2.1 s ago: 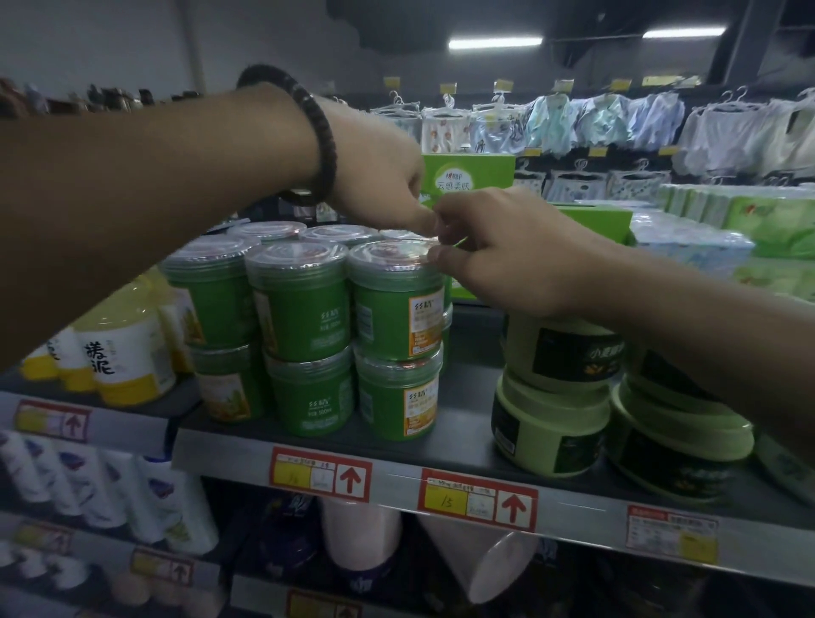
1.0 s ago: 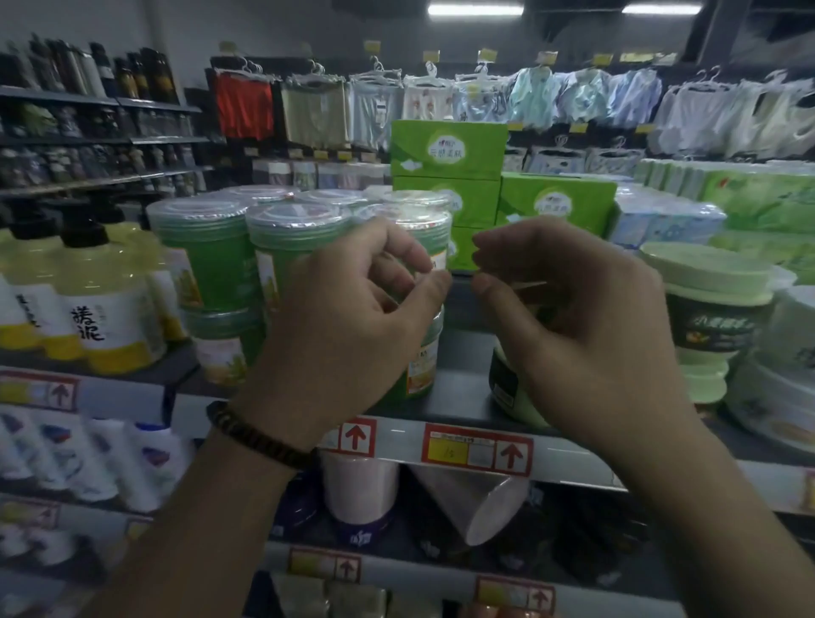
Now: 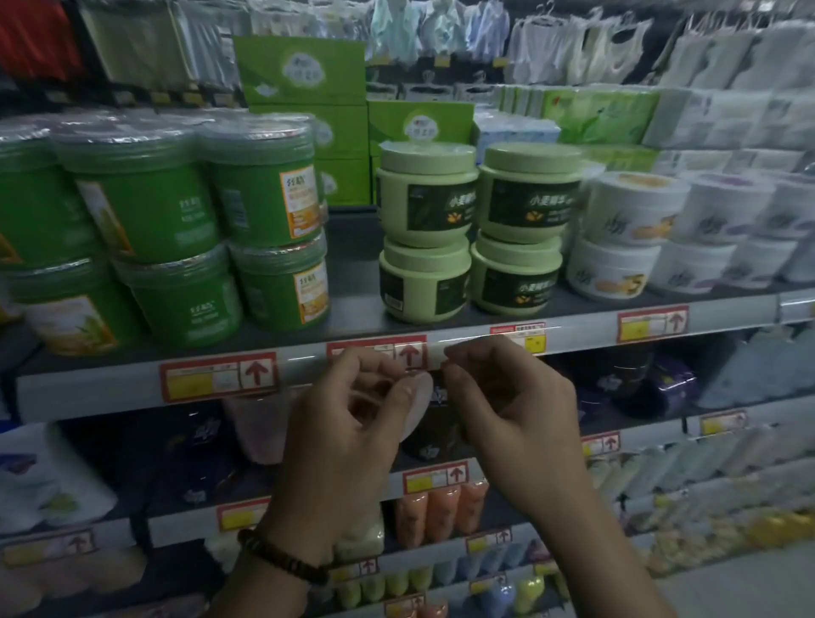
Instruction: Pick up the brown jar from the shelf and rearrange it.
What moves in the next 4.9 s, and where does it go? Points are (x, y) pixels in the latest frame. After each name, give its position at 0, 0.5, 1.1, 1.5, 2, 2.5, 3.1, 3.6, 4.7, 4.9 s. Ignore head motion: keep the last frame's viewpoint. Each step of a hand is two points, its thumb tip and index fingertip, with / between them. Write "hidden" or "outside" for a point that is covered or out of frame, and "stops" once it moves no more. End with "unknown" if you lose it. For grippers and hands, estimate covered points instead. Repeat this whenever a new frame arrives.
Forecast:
left hand: (418, 380)/(405, 379) (554, 416)/(552, 414) (655, 460)/(650, 453) (675, 457)/(665, 445) (646, 443)/(635, 417) (632, 412)/(594, 367) (628, 398)/(597, 355) (633, 398)/(593, 354) (639, 391)/(589, 348) (640, 392)/(595, 350)
right hand: (455, 367)/(452, 368) (577, 416)/(576, 421) (674, 449)/(677, 461) (688, 445)/(690, 460) (673, 431)/(675, 433) (650, 395)/(666, 369) (632, 379)/(645, 344) (627, 384)/(634, 346) (636, 396)/(624, 355) (637, 397)/(627, 358)

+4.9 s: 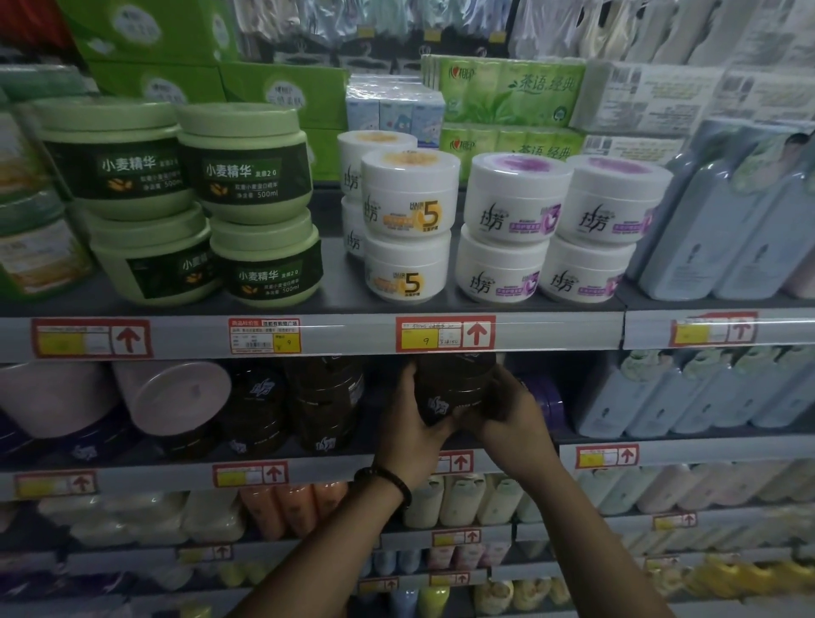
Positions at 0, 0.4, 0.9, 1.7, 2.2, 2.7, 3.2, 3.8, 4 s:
brown jar: (453, 386) (455, 393) (417, 408) (269, 434) (238, 420) (234, 412) (223, 409) (217, 405) (212, 403)
pale pink tub: (172, 396) (172, 396) (172, 396) (172, 396) (172, 396) (164, 390) (156, 393) (148, 396) (147, 397)
left hand: (467, 410)/(430, 356) (458, 439)/(417, 378) (423, 470)/(378, 397) (261, 507)/(230, 426) (200, 482)/(199, 420) (185, 465)/(168, 420) (173, 468)/(152, 422) (160, 464)/(124, 424) (160, 471)/(123, 428)
right hand: (460, 415)/(465, 370) (434, 437)/(467, 381) (400, 457)/(429, 396) (240, 489)/(286, 422) (216, 464)/(257, 419) (209, 452)/(252, 411) (188, 445)/(256, 397) (190, 436)/(257, 394) (178, 433)/(261, 388)

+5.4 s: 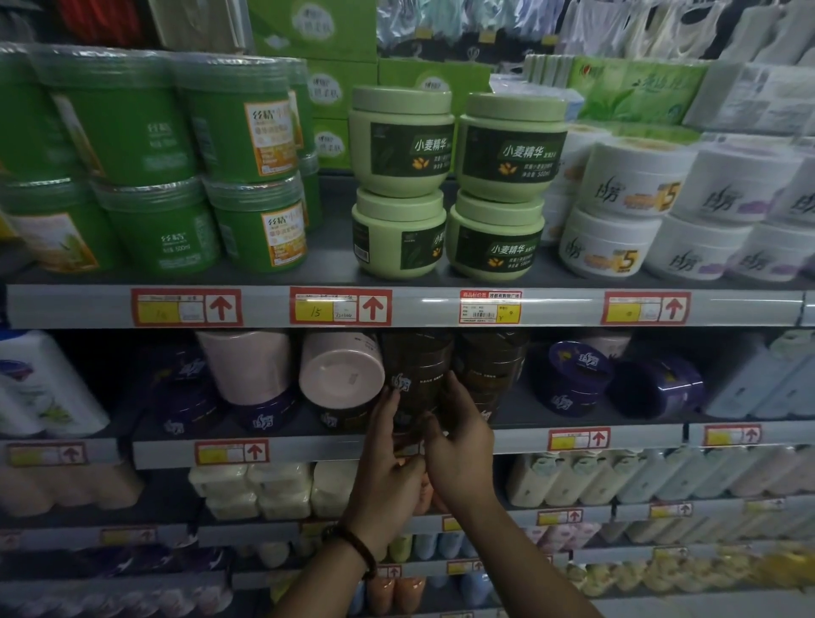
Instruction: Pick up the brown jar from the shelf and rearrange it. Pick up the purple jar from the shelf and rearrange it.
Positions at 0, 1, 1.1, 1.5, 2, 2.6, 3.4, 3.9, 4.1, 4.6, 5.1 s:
left hand: (417, 452)/(399, 385) (420, 439)/(397, 369) (421, 438)/(398, 369) (430, 437)/(397, 372) (466, 440)/(456, 397) (555, 412)/(552, 380) (554, 396)/(548, 350) (556, 390)/(546, 349) (561, 395)/(553, 353) (566, 396)/(553, 359) (568, 395)/(564, 361)
right hand: (431, 413)/(446, 366) (429, 420)/(443, 364) (429, 422)/(446, 366) (439, 422)/(447, 372) (487, 413)/(484, 386) (578, 400)/(576, 384) (620, 406)/(621, 373) (596, 401)/(601, 367) (587, 401)/(598, 366) (583, 405)/(592, 372) (587, 405)/(594, 371)

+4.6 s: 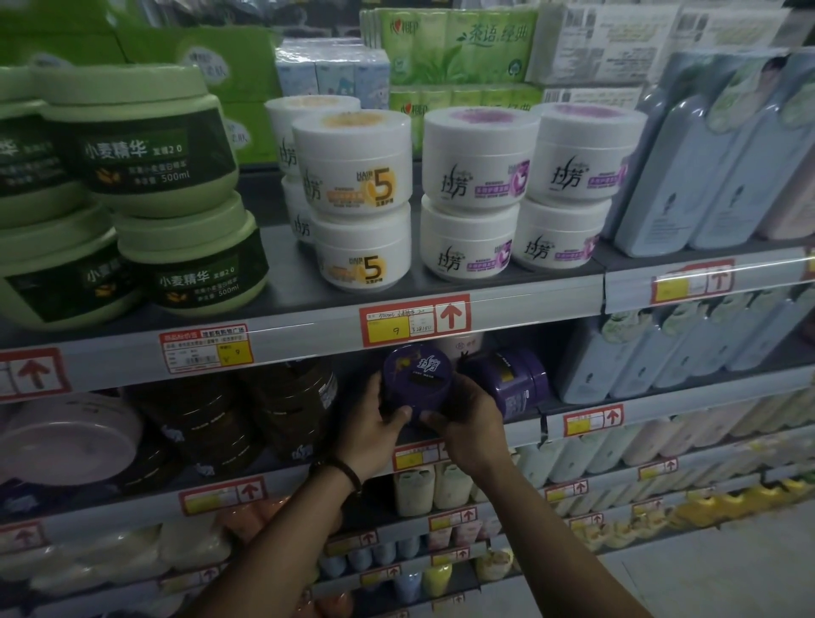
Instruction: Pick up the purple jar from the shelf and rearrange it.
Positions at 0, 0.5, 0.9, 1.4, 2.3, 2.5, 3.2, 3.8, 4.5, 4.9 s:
purple jar: (418, 380) (416, 381) (415, 384) (414, 394) (322, 456) (299, 466) (193, 511) (6, 547) outside outside
left hand: (406, 409)/(394, 368) (404, 410)/(397, 372) (401, 403)/(400, 372) (394, 417)/(381, 374) (259, 490)/(264, 423) (228, 504)/(232, 436) (83, 589)/(82, 497) outside outside outside
right hand: (424, 417)/(438, 377) (425, 418)/(435, 377) (432, 414)/(440, 373) (431, 426)/(443, 378) (332, 504)/(353, 435) (317, 515)/(327, 446) (209, 574)/(216, 487) outside/(26, 507) outside outside

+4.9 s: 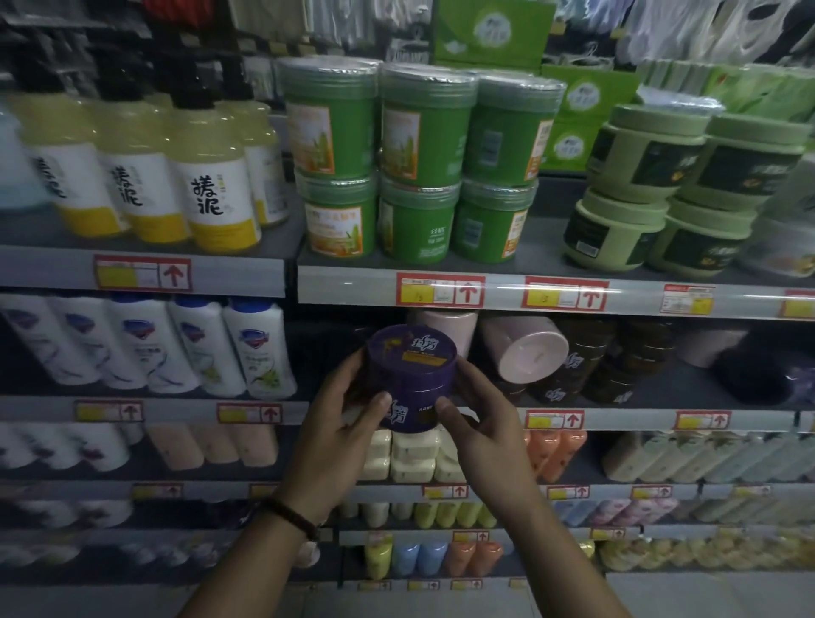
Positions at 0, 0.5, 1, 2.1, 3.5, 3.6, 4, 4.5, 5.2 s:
purple jar: (411, 375) (394, 359) (373, 355) (358, 340) (362, 342) stops
left hand: (384, 395)/(374, 344) (371, 384)/(358, 336) (364, 393)/(340, 336) (353, 368)/(333, 318) (365, 380)/(339, 328) (366, 380)/(340, 328) (369, 375)/(340, 325) (364, 374)/(339, 325) (384, 383)/(369, 361)
right hand: (444, 400)/(448, 356) (423, 380)/(429, 341) (400, 381)/(412, 355) (377, 395)/(396, 346) (377, 406)/(391, 352) (377, 404)/(388, 349) (369, 401)/(386, 350) (370, 403)/(388, 347) (428, 382)/(441, 367)

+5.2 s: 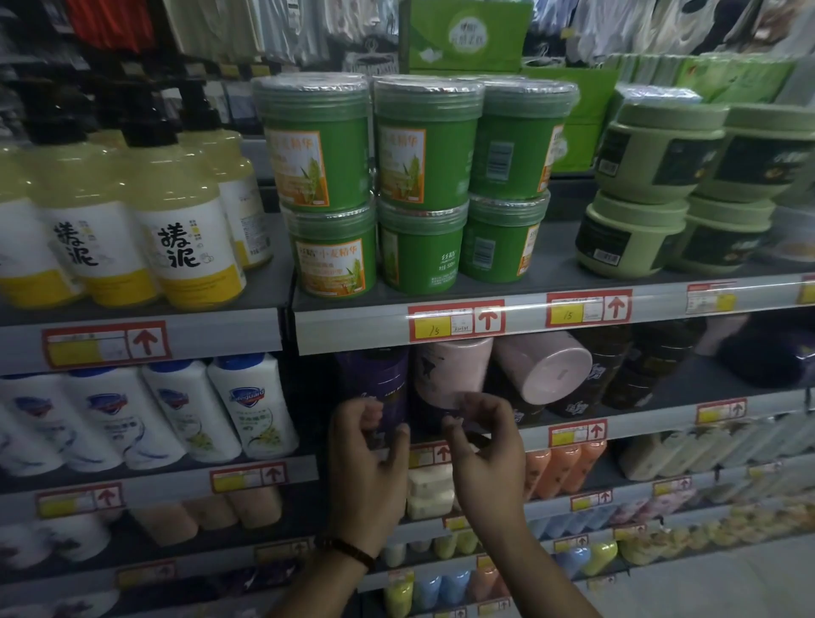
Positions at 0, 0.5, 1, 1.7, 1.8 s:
left hand: (402, 429)/(382, 407) (459, 423)/(425, 363) (475, 408)/(429, 352) (478, 405)/(437, 346) (477, 406)/(433, 345)
right hand: (450, 421)/(463, 403) (458, 404)/(483, 352) (458, 401)/(480, 338) (453, 394)/(476, 334) (456, 395)/(477, 333)

